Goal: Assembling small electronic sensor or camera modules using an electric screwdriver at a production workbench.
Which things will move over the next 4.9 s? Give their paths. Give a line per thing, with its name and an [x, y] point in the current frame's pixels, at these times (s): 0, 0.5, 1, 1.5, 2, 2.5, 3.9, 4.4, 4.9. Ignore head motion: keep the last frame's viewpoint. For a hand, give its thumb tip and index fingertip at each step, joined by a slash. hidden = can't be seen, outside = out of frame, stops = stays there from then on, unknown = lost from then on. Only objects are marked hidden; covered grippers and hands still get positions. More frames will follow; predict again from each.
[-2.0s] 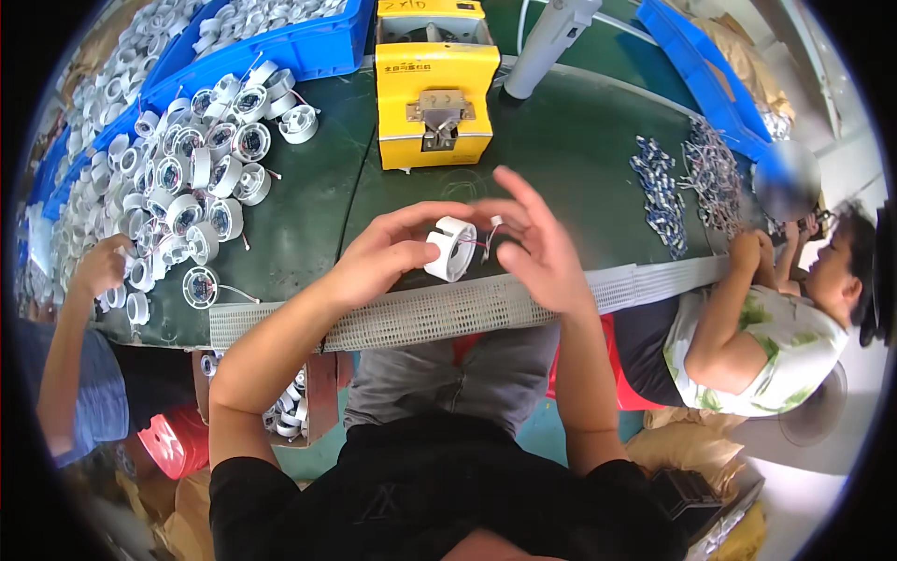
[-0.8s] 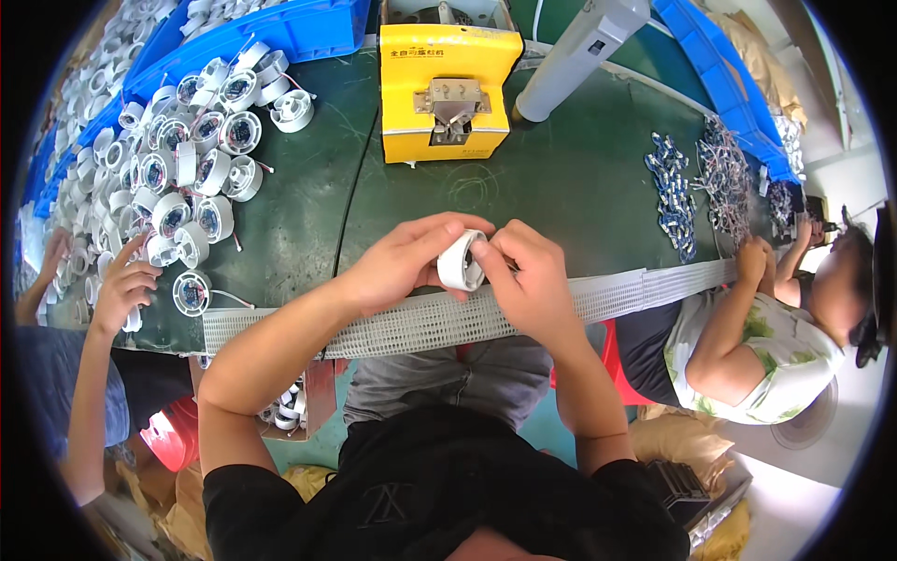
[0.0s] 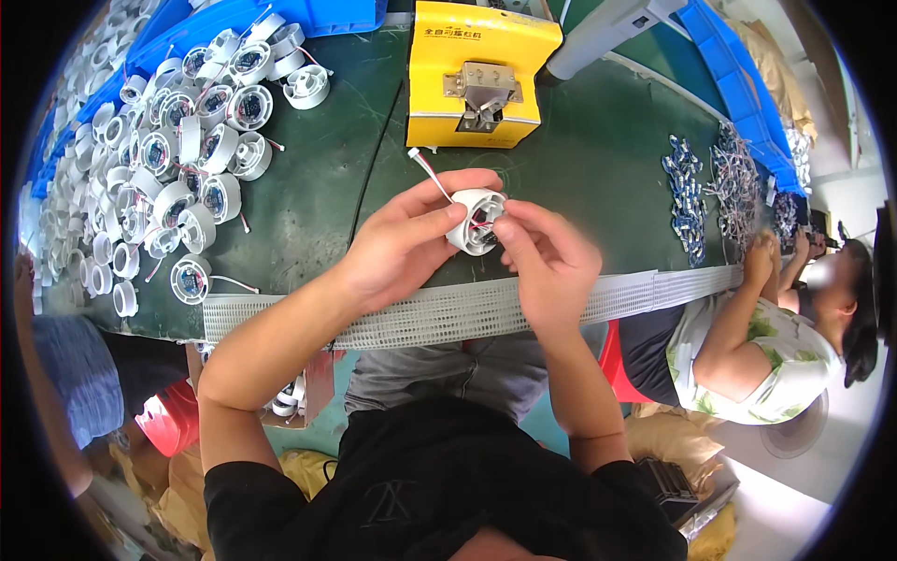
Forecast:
white round module with wire: [476, 222] [486, 227] [465, 229] [458, 221] [463, 214] [462, 212] hidden [264, 119] [264, 119]
gray electric screwdriver: [611, 28] [611, 28] [622, 24] [603, 13] [597, 146] [599, 155] [613, 29] stops
left hand: [461, 203]/[492, 177] [471, 229]/[501, 176] [468, 216]/[469, 202] [457, 208]/[466, 195] [458, 198]/[469, 188] [457, 199]/[468, 191] unknown
right hand: [499, 226]/[501, 210] [493, 203]/[529, 176] [556, 65]/[604, 34] [505, 27]/outside [504, 144]/[566, 87] [476, 163]/[532, 108] unknown

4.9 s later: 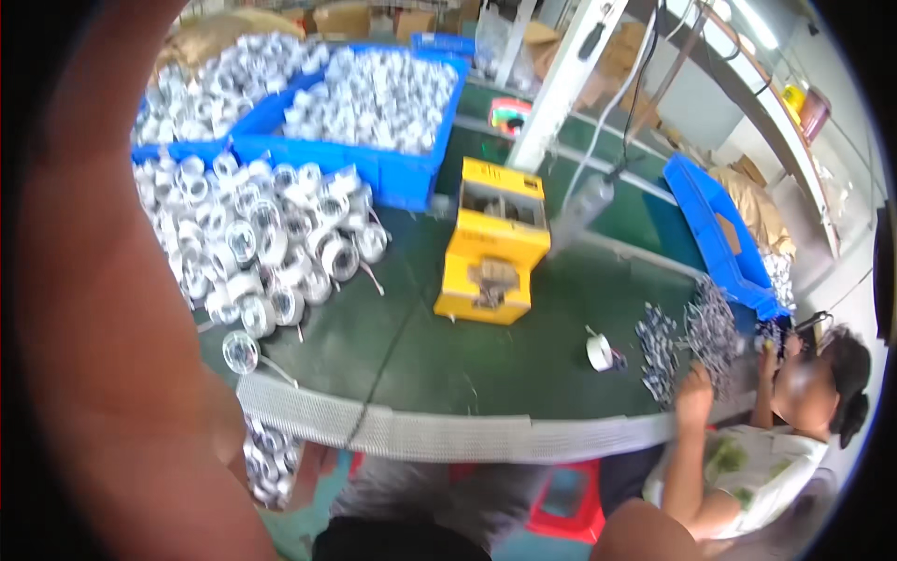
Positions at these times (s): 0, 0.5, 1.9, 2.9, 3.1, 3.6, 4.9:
white round module with wire: [600, 352] [600, 352] [454, 370] [466, 366] [468, 371] [459, 367] [454, 356]
gray electric screwdriver: [582, 210] [582, 210] [582, 210] [582, 210] [582, 210] [606, 221] [543, 304]
left hand: [211, 450]/[130, 316] [274, 471]/[218, 246] [452, 321]/[475, 358] [463, 347]/[487, 326] [474, 363]/[486, 325] [462, 363]/[469, 348] [456, 342]/[466, 337]
right hand: [680, 381]/[682, 368] [621, 349]/[643, 313] [471, 385]/[478, 384] [472, 374]/[475, 357] [470, 374]/[487, 345] [558, 262]/[601, 238] [472, 311]/[514, 278]

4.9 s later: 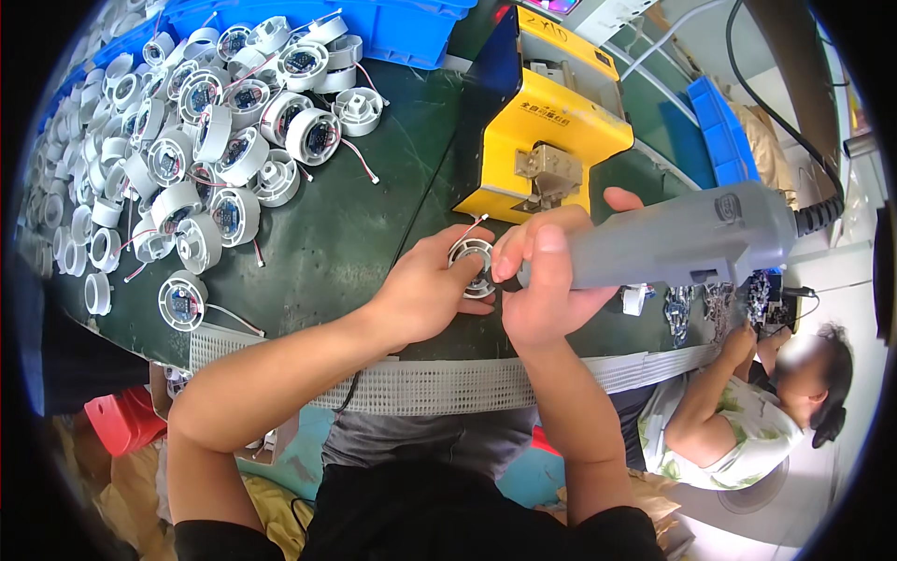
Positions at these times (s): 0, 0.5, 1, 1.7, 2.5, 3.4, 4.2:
white round module with wire: [474, 268] [330, 135] [331, 79] stops
white round module with wire: [635, 297] [635, 297] [570, 342] [513, 331] [497, 317] [513, 321] [485, 303]
gray electric screwdriver: [659, 241] [693, 145] stops
left hand: [482, 253]/[491, 242] [360, 152]/[349, 99] [509, 306]/[523, 247] [504, 329]/[523, 293] [492, 258]/[521, 292] [515, 304]/[545, 282] [495, 304]/[508, 282]
right hand: [543, 230]/[603, 182] [571, 263]/[635, 209] [520, 358]/[594, 291] [517, 329]/[499, 316] [512, 341]/[525, 347] [511, 340]/[526, 320] [641, 152]/[678, 138]

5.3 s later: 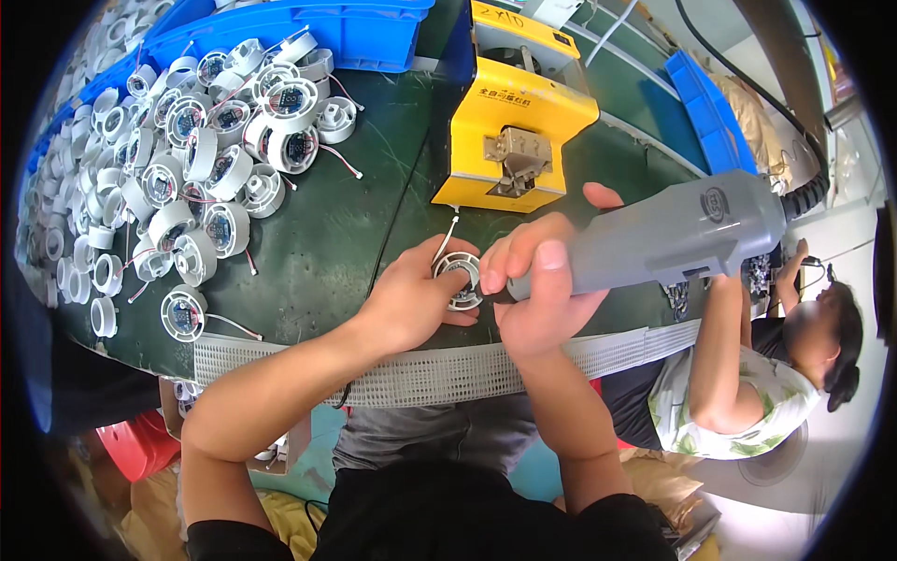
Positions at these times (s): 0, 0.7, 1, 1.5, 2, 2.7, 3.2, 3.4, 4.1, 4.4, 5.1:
white round module with wire: [458, 280] [397, 198] [339, 112] stops
white round module with wire: hidden [639, 279] [598, 270] [498, 309] [509, 310] [485, 301] [490, 303] [511, 293] [498, 308] [487, 301] [463, 279]
gray electric screwdriver: [656, 238] [596, 174] [659, 114] [659, 114] [659, 114] [659, 114] [659, 114] [659, 114] [659, 114] [659, 114] [677, 97]
left hand: [466, 269]/[473, 260] [395, 219]/[407, 165] [456, 264]/[471, 195] [478, 342]/[514, 278] [481, 336]/[517, 322] [477, 259]/[490, 263] [467, 262]/[487, 271] [482, 272]/[505, 259] [483, 296]/[518, 265] [502, 321]/[502, 267] [464, 274]/[473, 255]
right hand: [546, 240]/[586, 179] [544, 276]/[589, 196] [579, 278]/[604, 264] [543, 282]/[541, 260] [517, 296]/[510, 284] [498, 323]/[508, 328] [520, 316]/[533, 302] [505, 323]/[517, 292] [494, 320]/[511, 295] [497, 299]/[516, 270] [573, 93]/[614, 67]

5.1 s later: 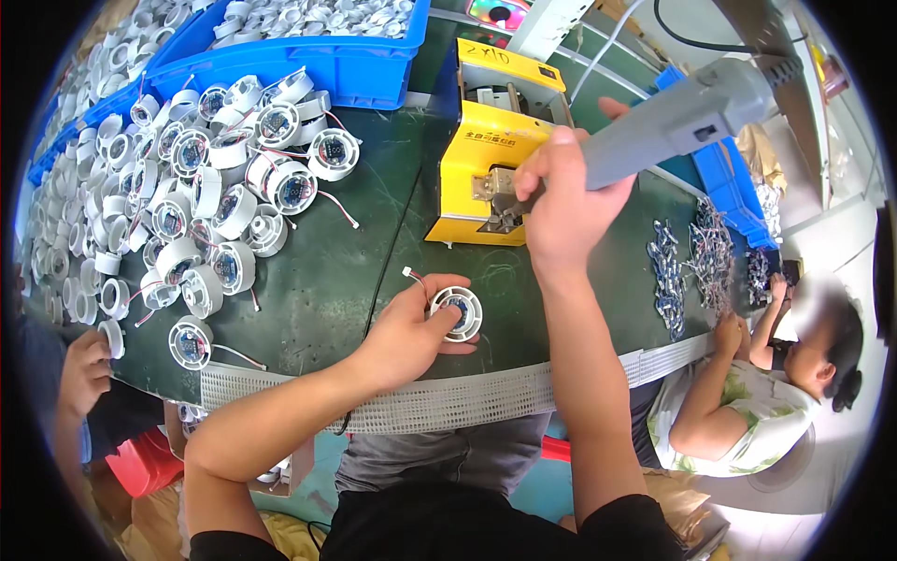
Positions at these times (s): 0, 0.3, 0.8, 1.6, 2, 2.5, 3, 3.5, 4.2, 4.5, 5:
white round module with wire: [455, 313] [454, 310] [453, 307] [441, 292] hidden hidden hidden hidden hidden hidden hidden
gray electric screwdriver: [656, 129] [649, 166] [632, 261] [578, 217] [620, 139] stops
left hand: [457, 308]/[466, 288] [455, 304]/[464, 281] [454, 296]/[459, 281] [445, 288]/[444, 268] [300, 335]/[203, 109] unknown
right hand: [554, 134]/[595, 102] [538, 168]/[591, 127] [502, 270]/[560, 204] [480, 267]/[529, 203] [724, 501]/[841, 365] [754, 394]/[844, 321] [657, 506]/[739, 420] [641, 515]/[726, 436] [634, 470]/[703, 408] [642, 466]/[705, 412] [693, 452]/[755, 405]

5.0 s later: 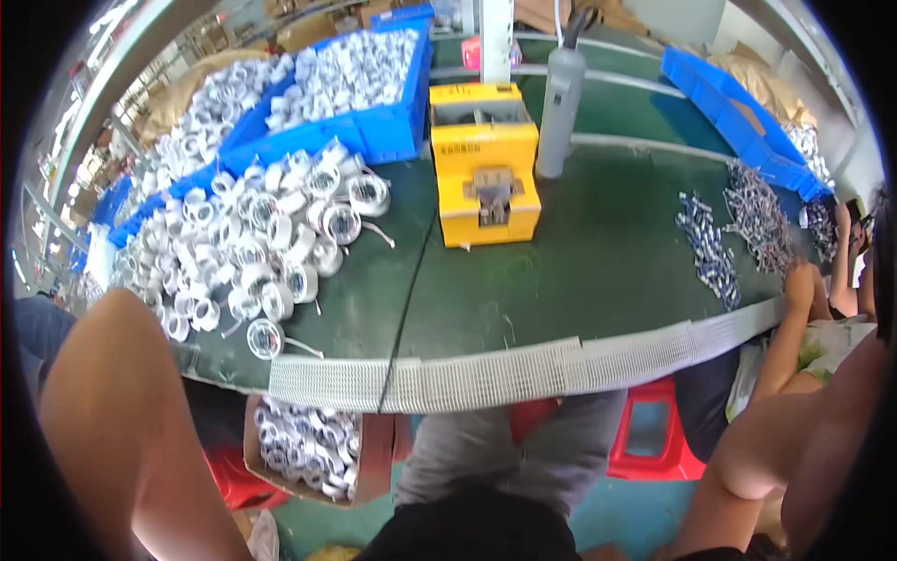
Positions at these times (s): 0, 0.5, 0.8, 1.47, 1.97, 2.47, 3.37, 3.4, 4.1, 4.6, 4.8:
left hand: [189, 346]/[187, 346] [214, 277]/[228, 265] [226, 310]/[236, 295] [455, 277]/[456, 253] [481, 288]/[459, 255] [463, 280]/[455, 257] [445, 277]/[440, 275] [441, 278]/[436, 276] [459, 271]/[450, 274] stops
right hand: [679, 359]/[757, 286] [709, 342]/[792, 266] [722, 357]/[788, 280] [410, 453]/[378, 432] [422, 357]/[415, 349] [464, 287]/[464, 276] [454, 292]/[454, 255] [449, 292]/[452, 251] [479, 284]/[487, 252] [480, 280]/[481, 250] [496, 280]/[491, 249]

